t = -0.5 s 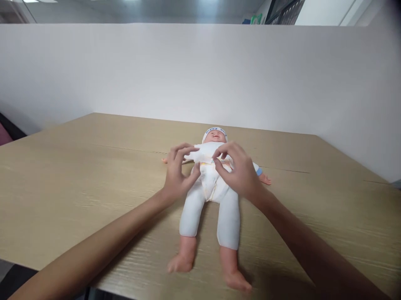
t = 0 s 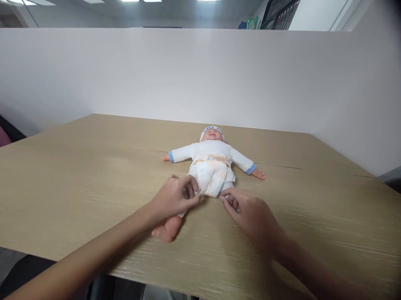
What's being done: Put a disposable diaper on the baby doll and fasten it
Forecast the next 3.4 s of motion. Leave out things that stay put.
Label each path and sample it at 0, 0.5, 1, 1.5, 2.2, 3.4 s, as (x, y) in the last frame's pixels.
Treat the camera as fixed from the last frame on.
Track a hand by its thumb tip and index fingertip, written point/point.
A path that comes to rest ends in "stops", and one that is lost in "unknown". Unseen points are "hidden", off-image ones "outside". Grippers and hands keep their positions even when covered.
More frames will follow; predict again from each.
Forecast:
left hand: (205, 197)/(198, 195) (205, 191)/(201, 193) (203, 191)/(198, 191) (203, 187)/(191, 178) (204, 183)/(202, 184) (191, 176)/(191, 178)
right hand: (223, 200)/(225, 206) (215, 201)/(216, 199) (211, 201)/(214, 195) (219, 193)/(230, 187) (218, 190)/(222, 194) (240, 176)/(243, 178)

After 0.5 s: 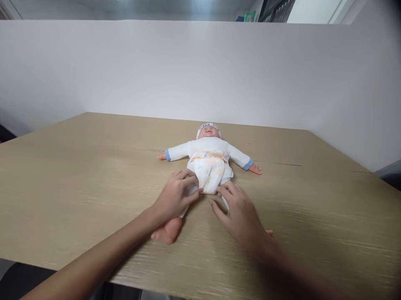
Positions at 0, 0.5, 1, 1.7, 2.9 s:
left hand: (202, 190)/(198, 192) (200, 191)/(195, 191) (201, 187)/(188, 177) (201, 183)/(199, 184) (187, 175)/(188, 177)
right hand: (213, 200)/(214, 198) (209, 200)/(212, 194) (217, 192)/(228, 186) (216, 190)/(220, 193) (239, 175)/(241, 176)

